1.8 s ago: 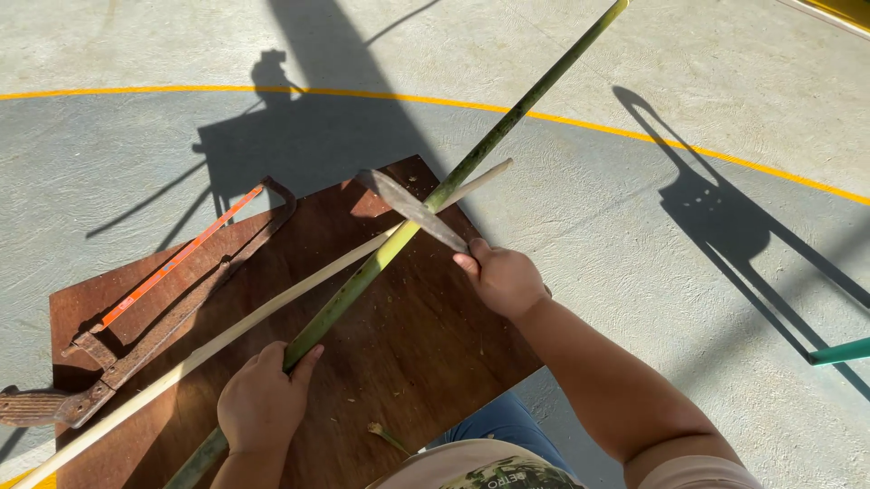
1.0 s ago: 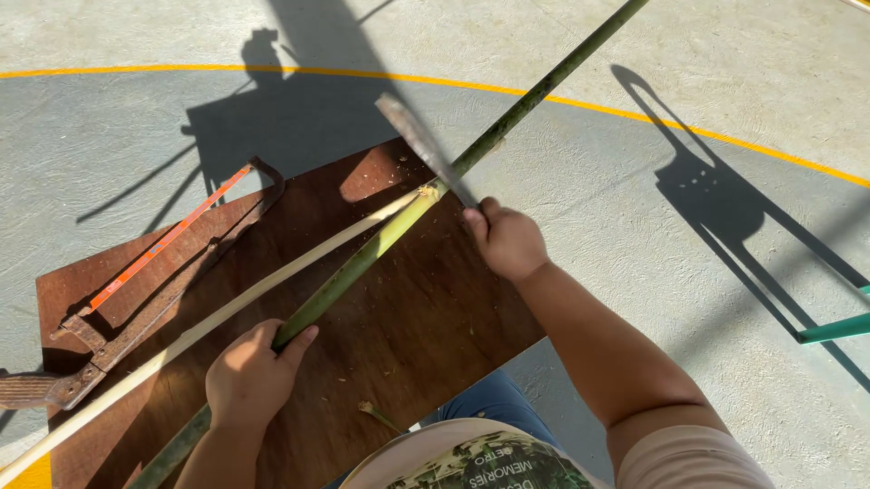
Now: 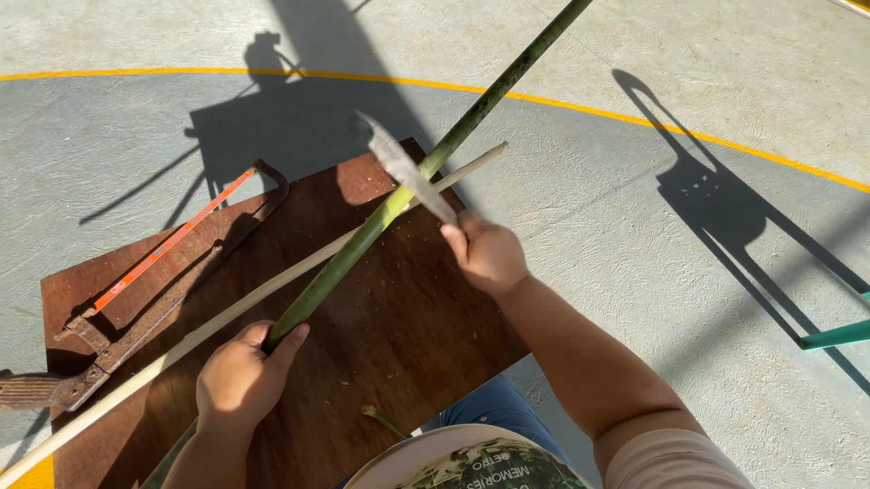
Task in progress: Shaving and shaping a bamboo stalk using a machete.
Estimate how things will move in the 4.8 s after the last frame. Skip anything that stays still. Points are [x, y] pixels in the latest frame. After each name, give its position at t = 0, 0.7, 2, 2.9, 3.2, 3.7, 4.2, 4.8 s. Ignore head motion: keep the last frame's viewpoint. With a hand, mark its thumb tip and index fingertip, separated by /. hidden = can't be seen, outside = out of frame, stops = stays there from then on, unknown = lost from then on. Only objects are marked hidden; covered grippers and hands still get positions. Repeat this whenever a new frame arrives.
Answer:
green bamboo stalk: [383, 217] [376, 231] [359, 236] [377, 236] [389, 237] [401, 245] [406, 255] [429, 232]
machete: [424, 190] [386, 240] [413, 196] [367, 255] [358, 282] [478, 181] [475, 188] [491, 187]
left hand: [299, 337]/[283, 346] [292, 340]/[260, 341] [294, 326]/[269, 331] [308, 331]/[279, 338] [315, 330]/[287, 328] [293, 352]/[267, 350] [291, 364]/[266, 359] [298, 373]/[267, 373]
right hand: [443, 232]/[456, 235] [415, 279]/[435, 276] [430, 233]/[456, 233] [399, 272]/[426, 267] [407, 286]/[433, 274] [493, 206]/[511, 231] [437, 229]/[443, 240] [438, 211]/[436, 209]

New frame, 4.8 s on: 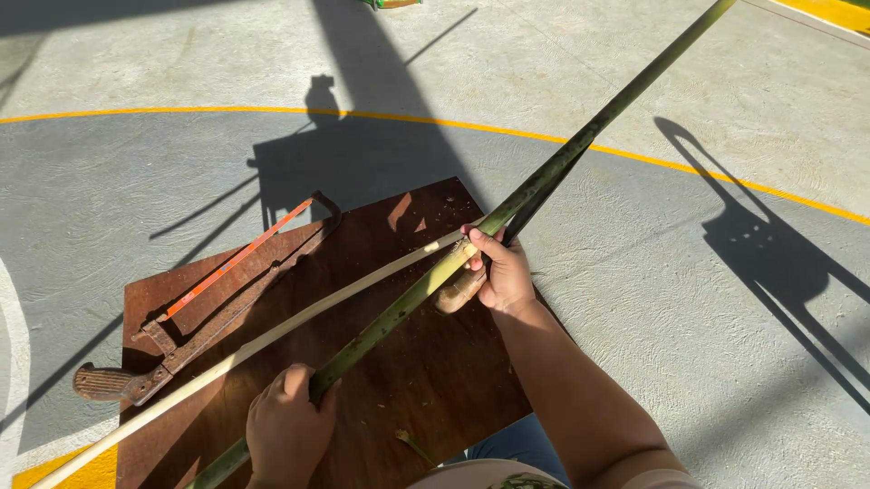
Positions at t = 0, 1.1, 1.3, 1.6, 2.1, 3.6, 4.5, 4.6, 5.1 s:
green bamboo stalk: [465, 253] [397, 235] [399, 242] [407, 247] [397, 254] [447, 272] [458, 275] stops
machete: [527, 213] [395, 275] [374, 317] [414, 243] [466, 184] [399, 338] [470, 309] [450, 326] [498, 278]
left hand: [331, 379]/[304, 377] [330, 338]/[313, 343] [334, 342]/[314, 348] [339, 344]/[311, 356] [343, 345]/[315, 363] [358, 374]/[320, 385] [363, 375]/[326, 385] [363, 375]/[326, 387] [359, 381]/[320, 393]
right hand: [475, 233]/[473, 231] [435, 307]/[453, 301] [415, 336]/[431, 319] [459, 254]/[477, 260] [470, 241]/[483, 252] [442, 337]/[468, 339] [505, 327]/[526, 341] [482, 364]/[507, 367] [520, 310]/[535, 324]

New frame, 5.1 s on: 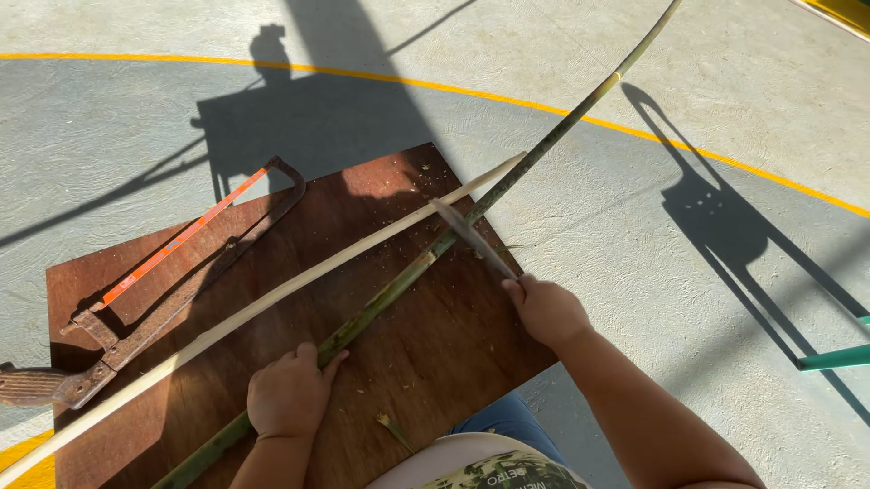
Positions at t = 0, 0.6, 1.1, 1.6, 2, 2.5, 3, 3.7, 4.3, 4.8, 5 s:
green bamboo stalk: [442, 244] [432, 254] [423, 251] [454, 257] [439, 275] [436, 273] [442, 280] [396, 294] [347, 314] [381, 302] [378, 289]
machete: [484, 249] [466, 243] [442, 215] [436, 241] [405, 279] [404, 267] [415, 276] [402, 268] [356, 291] [444, 240] [424, 272]
left hand: [346, 359]/[306, 373] [349, 355]/[305, 369] [330, 357]/[296, 357] [311, 382]/[271, 395] [293, 414]/[277, 421] [275, 399]/[264, 431] [291, 450]/[276, 455] [221, 399]/[209, 394] [145, 449]/[75, 400] outside outside
right hand: [507, 280]/[522, 293] [498, 282]/[510, 279] [460, 278]/[472, 268] [464, 260]/[476, 240] [447, 285]/[447, 253] [459, 271]/[449, 243] [461, 279]/[447, 243] [436, 283]/[439, 254] [399, 308]/[398, 278] [474, 308]/[472, 276] [473, 317]/[466, 284]

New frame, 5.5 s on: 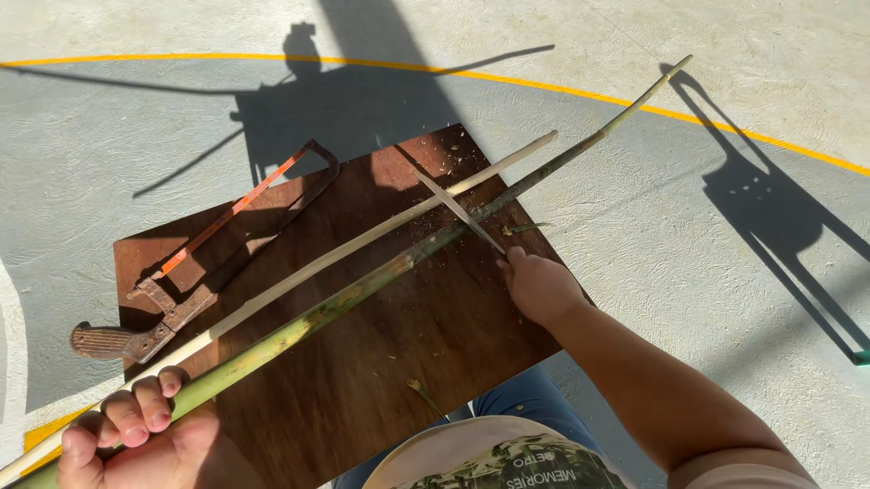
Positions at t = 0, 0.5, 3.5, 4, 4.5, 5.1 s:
green bamboo stalk: [405, 262] [410, 257] hidden hidden [398, 274] [398, 242]
machete: [469, 220] [391, 295] [454, 251] [420, 276] [423, 275] [473, 197]
left hand: [80, 446]/[122, 461] [57, 473]/[106, 478] unknown
right hand: [491, 270]/[509, 276] [455, 323]/[469, 319] [491, 291]/[511, 295] [477, 299]/[501, 311] [454, 328]/[471, 326] [495, 228]/[511, 248]

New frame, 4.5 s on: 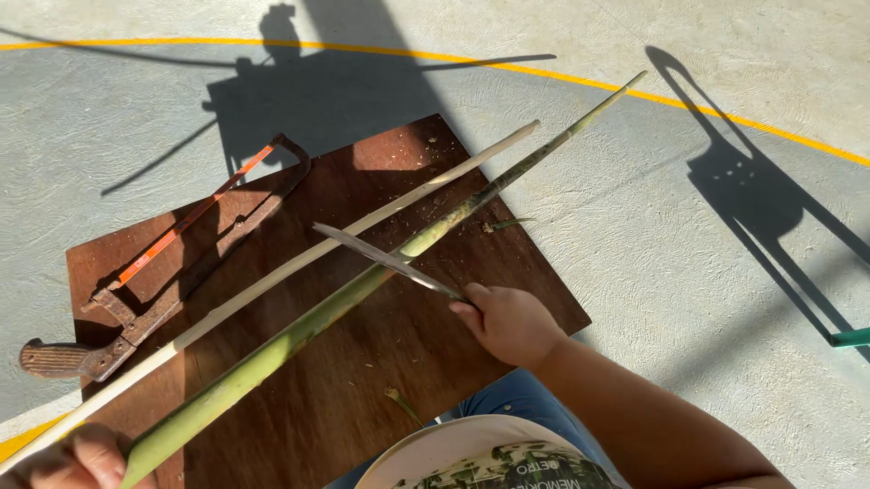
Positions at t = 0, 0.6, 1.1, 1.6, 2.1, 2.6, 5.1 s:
green bamboo stalk: [381, 272] [381, 237] [378, 260] [375, 250] [368, 234] [359, 245] [363, 269]
machete: [408, 270] [460, 186] [384, 277] [411, 232] [441, 192] [356, 303] [426, 234]
left hand: outside [53, 488]/[77, 487] outside outside outside/[13, 473] outside outside
right hand: [441, 327]/[459, 322] [484, 218]/[501, 240] [429, 315]/[451, 318] [455, 274]/[459, 268] [440, 258]/[450, 260] [412, 339]/[436, 337] [461, 276]/[480, 285]

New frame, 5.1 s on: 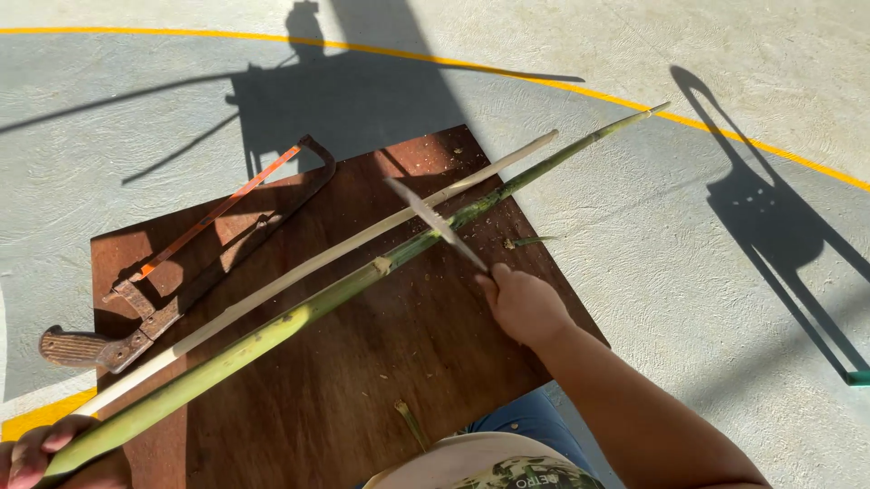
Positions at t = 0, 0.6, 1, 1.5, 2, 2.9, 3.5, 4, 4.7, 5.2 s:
green bamboo stalk: [381, 266] [383, 262] hidden hidden hidden [394, 286] [398, 307] [369, 300] [381, 299] [404, 284]
machete: [449, 235] [496, 205] [353, 312] [491, 210] [471, 219] [419, 253] [356, 258] [451, 211] [521, 176] [371, 327]
left hand: [2, 456]/[11, 488] outside unknown
right hand: [482, 280]/[500, 290] [506, 236]/[497, 242] [425, 334]/[426, 312] [513, 254]/[521, 250] [489, 261]/[494, 250] [435, 320]/[446, 303] [423, 312]/[420, 290] [478, 265]/[480, 244] [534, 226]/[545, 212] [433, 360]/[444, 344]

